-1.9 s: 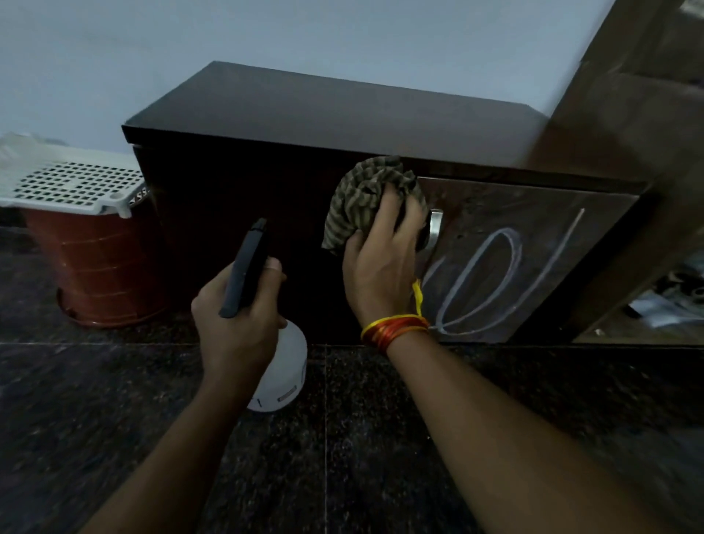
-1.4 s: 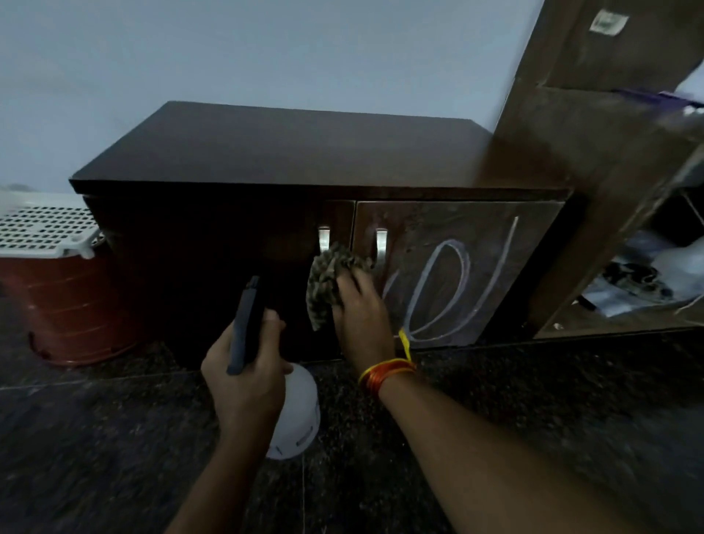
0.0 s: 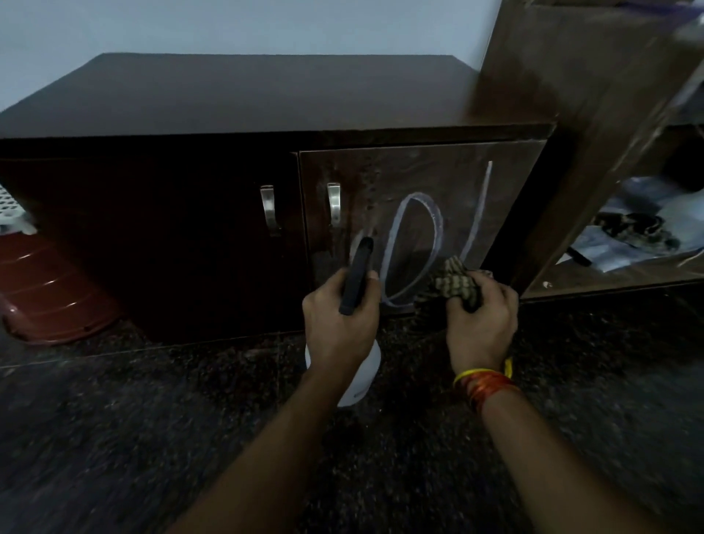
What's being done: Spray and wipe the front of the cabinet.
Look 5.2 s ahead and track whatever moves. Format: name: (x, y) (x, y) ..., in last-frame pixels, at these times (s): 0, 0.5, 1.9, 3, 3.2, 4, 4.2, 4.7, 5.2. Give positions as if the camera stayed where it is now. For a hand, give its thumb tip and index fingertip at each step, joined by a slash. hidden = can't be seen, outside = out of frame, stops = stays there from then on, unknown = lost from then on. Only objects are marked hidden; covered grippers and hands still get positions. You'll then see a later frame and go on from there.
white spray bottle with black trigger head: (348, 328) (375, 359) (282, 408) (296, 326) (295, 328) (303, 313) (314, 305) (328, 297) (336, 295)
green checked cloth: (449, 290) (466, 302) (385, 279) (346, 160) (365, 168) (410, 167) (398, 168) (422, 168) (480, 159)
left hand: (374, 269)/(370, 301) (415, 313)/(402, 339) (308, 349)/(304, 375) (300, 264)/(302, 287) (299, 265)/(300, 291) (305, 255)/(310, 278) (317, 246)/(321, 270) (329, 241)/(337, 263) (336, 238)/(344, 250)
right hand: (457, 299)/(470, 272) (487, 303)/(501, 286) (401, 277)/(417, 256) (334, 182)/(327, 149) (369, 186)/(366, 144) (415, 180)/(421, 143) (386, 201)/(378, 158) (421, 202)/(408, 144) (460, 190)/(479, 134)

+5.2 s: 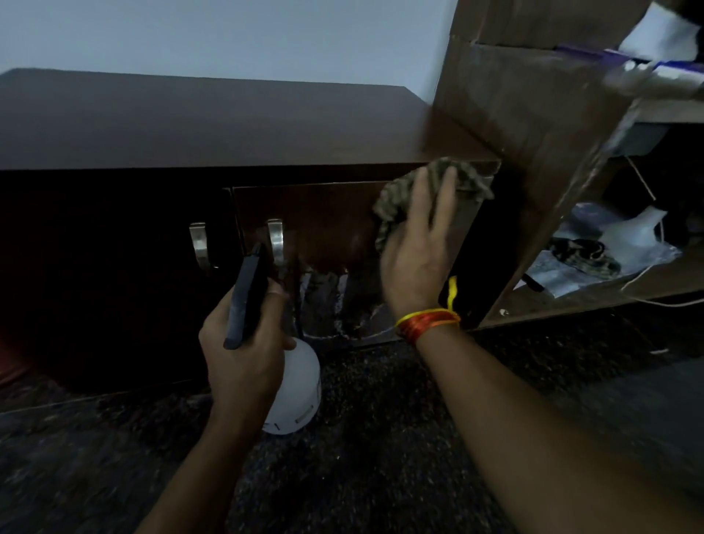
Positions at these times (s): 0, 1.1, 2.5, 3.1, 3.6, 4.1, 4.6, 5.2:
white spray bottle with black trigger head: (273, 349) (289, 352) (238, 363) (253, 354) (266, 364) (256, 369) (239, 368) (217, 378)
green checked cloth: (427, 196) (471, 194) (322, 179) (445, 232) (439, 254) (427, 278) (382, 230) (336, 262)
left hand: (272, 285)/(282, 297) (295, 288)/(304, 294) (234, 291)/(245, 311) (253, 288)/(267, 306) (269, 304)/(278, 313) (260, 310)/(267, 329) (238, 308)/(248, 330) (218, 318)/(222, 336)
right hand: (408, 226)/(424, 171) (458, 210)/(482, 162) (320, 224)/(296, 183) (444, 243)/(465, 196) (436, 264)/(472, 229) (427, 284)/(460, 255) (364, 253)/(382, 209) (324, 296)/(323, 250)

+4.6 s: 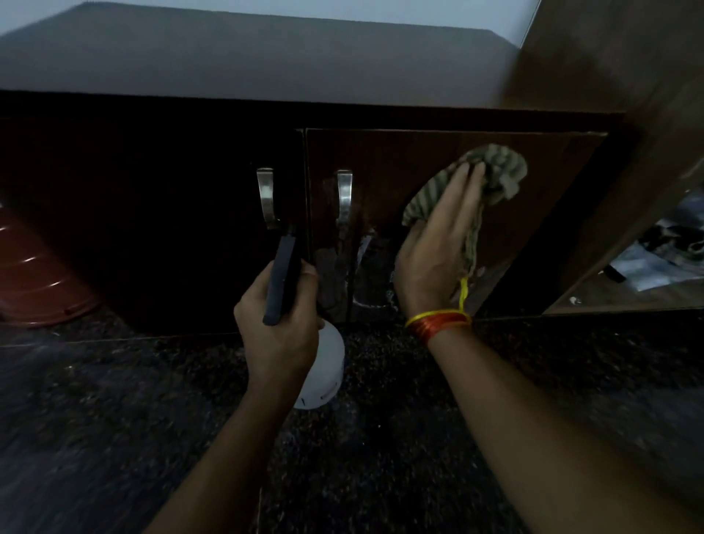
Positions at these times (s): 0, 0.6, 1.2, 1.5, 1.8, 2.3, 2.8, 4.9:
white spray bottle with black trigger head: (303, 325) (280, 332) (255, 330) (253, 332) (236, 338) (238, 343) (240, 331) (242, 338)
green checked cloth: (464, 193) (403, 226) (368, 238) (341, 270) (333, 271) (327, 276) (327, 287) (335, 329)
left hand: (305, 263)/(313, 287) (284, 271)/(287, 291) (259, 267)/(265, 288) (256, 269)/(263, 293) (242, 274)/(248, 294) (244, 285)/(250, 303) (244, 275)/(251, 294) (253, 277)/(258, 297)
right hand: (438, 218)/(468, 167) (386, 262)/(392, 212) (363, 256)/(369, 230) (347, 290)/(342, 267) (338, 295)/(333, 273) (326, 291)/(327, 267) (324, 295)/(336, 278) (336, 326)/(356, 316)

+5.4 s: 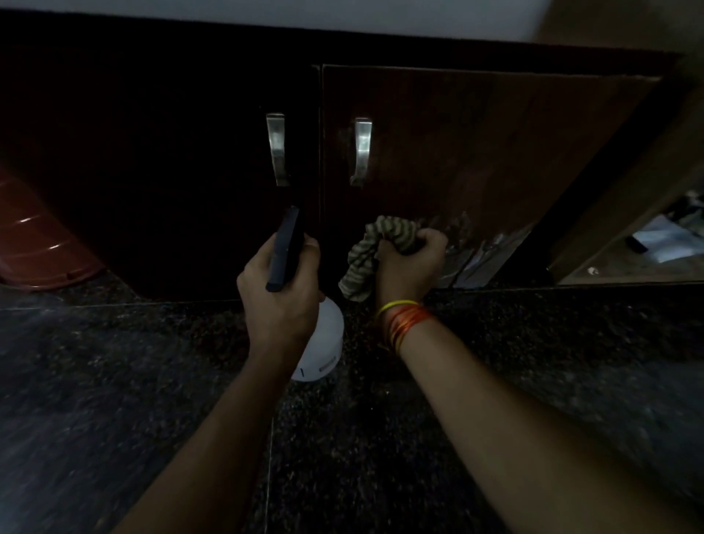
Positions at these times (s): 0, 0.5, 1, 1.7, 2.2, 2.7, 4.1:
white spray bottle with black trigger head: (303, 297) (294, 301) (302, 302) (285, 303) (321, 298) (352, 301) (379, 288)
green checked cloth: (380, 244) (391, 251) (400, 234) (361, 295) (396, 290) (466, 219) (490, 236)
left hand: (307, 237)/(311, 256) (303, 236)/(308, 259) (312, 237)/(319, 256) (297, 243)/(301, 263) (329, 243)/(332, 263) (361, 240)/(367, 250) (386, 234)/(393, 249)
right hand: (384, 246)/(410, 234) (408, 253)/(424, 235) (403, 239)/(420, 227) (364, 298)/(376, 289) (412, 286)/(419, 276) (438, 221)/(491, 202) (463, 243)/(511, 231)

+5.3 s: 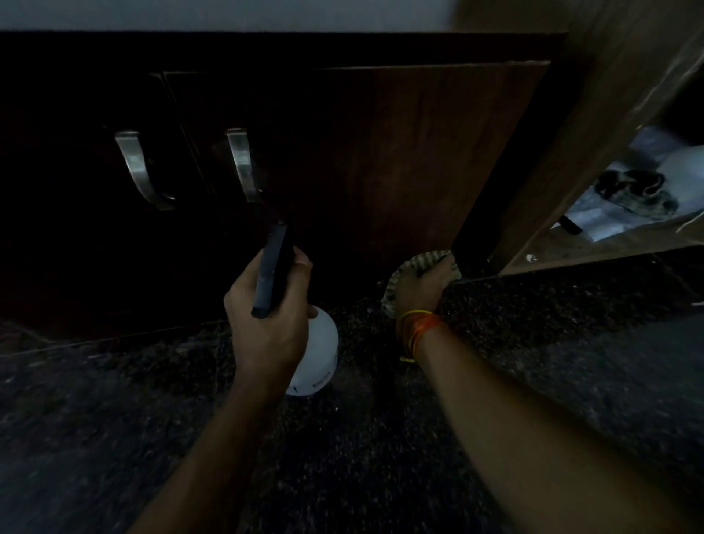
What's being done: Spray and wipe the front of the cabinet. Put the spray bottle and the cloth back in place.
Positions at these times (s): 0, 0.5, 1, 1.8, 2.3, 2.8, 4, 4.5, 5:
white spray bottle with black trigger head: (293, 314) (285, 312) (270, 315) (179, 350) (133, 361) (114, 362) outside outside outside
green checked cloth: (418, 275) (409, 282) (365, 295) (313, 119) (237, 135) (238, 160) (126, 174) (153, 233) (50, 232)
left hand: (297, 252)/(310, 264) (293, 248)/(302, 263) (272, 253)/(287, 263) (171, 275)/(189, 297) (124, 275)/(141, 300) (103, 277)/(129, 301) outside outside outside
right hand: (409, 267)/(453, 258) (405, 275)/(434, 252) (364, 279)/(370, 277) (269, 143)/(331, 101) (220, 154)/(252, 117) (227, 171)/(260, 150) (133, 189)/(152, 153) (156, 244)/(176, 214) (51, 247)/(78, 200)

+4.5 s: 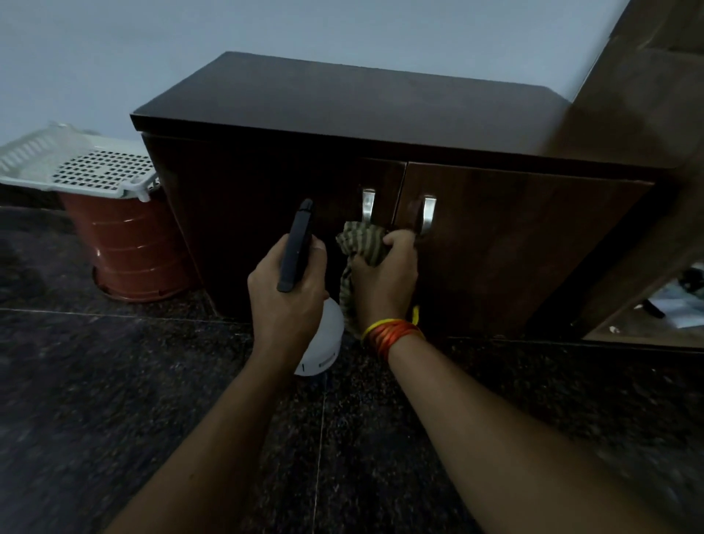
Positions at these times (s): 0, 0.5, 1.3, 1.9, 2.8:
white spray bottle with black trigger head: (307, 294) (223, 239) outside outside (14, 79)
green checked cloth: (361, 251) (330, 240) outside (83, 68) (113, 139)
left hand: (321, 239)/(325, 250) (227, 182)/(231, 183) outside outside (37, 61)/(39, 68)
right hand: (360, 258)/(379, 242) (329, 248)/(345, 225) outside (81, 67)/(107, 64) (103, 134)/(132, 133)

